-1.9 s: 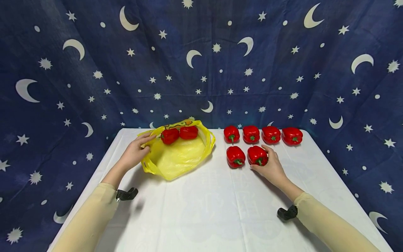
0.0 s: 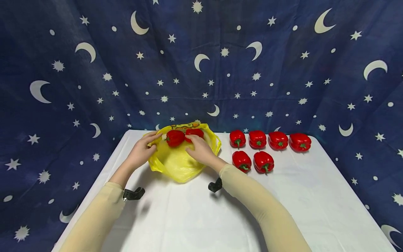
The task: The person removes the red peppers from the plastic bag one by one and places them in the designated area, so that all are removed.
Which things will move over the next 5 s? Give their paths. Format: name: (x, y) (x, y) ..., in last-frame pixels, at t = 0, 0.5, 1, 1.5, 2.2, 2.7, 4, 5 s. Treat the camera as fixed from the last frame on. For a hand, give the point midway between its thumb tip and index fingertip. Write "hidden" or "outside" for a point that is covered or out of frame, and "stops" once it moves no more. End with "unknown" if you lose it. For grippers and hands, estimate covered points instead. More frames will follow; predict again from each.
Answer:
red bell pepper: (176, 138) (174, 138) (172, 142) (179, 153) (184, 156) stops
right hand: (186, 143) (172, 138) (171, 142) (179, 152) (188, 152) stops

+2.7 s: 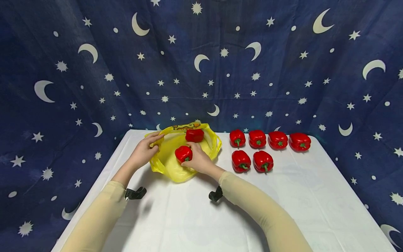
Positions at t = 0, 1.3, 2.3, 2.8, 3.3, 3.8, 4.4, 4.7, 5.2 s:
red bell pepper: (184, 154) (185, 154) (184, 153) (192, 148) (221, 140) (258, 139) (282, 145) (286, 153) (289, 159)
right hand: (185, 154) (186, 154) (186, 154) (194, 149) (224, 141) (261, 138) (287, 146) (291, 153) (293, 160)

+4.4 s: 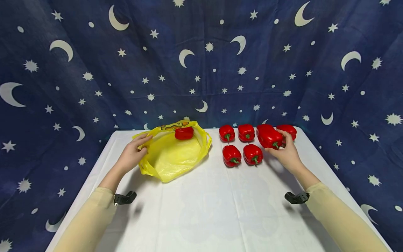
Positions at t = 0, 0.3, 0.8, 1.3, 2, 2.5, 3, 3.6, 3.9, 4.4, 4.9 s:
red bell pepper: (270, 138) (275, 145) (277, 151) stops
right hand: (275, 139) (279, 146) (281, 152) (281, 153) (281, 154) (283, 153) (287, 145) (254, 138) (229, 141) (198, 149) (184, 140)

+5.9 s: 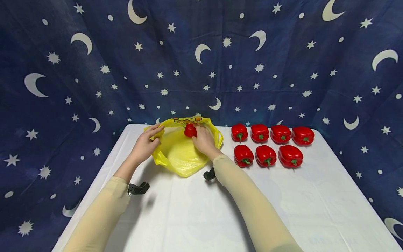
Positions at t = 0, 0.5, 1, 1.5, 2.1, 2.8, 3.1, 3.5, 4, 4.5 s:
red bell pepper: (191, 131) (184, 137) (181, 144) (183, 146) (182, 144) (183, 146) (183, 146) (185, 144) (192, 140) (213, 134)
right hand: (194, 131) (183, 136) (180, 142) (184, 144) (183, 144) (184, 146) (184, 146) (185, 145) (193, 140) (216, 135)

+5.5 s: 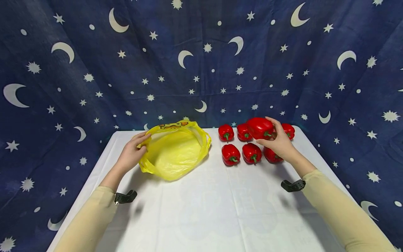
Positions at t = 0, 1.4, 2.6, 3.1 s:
red bell pepper: (260, 129) (300, 142) (300, 149) (299, 150)
right hand: (264, 128) (305, 142) (305, 149) (305, 150)

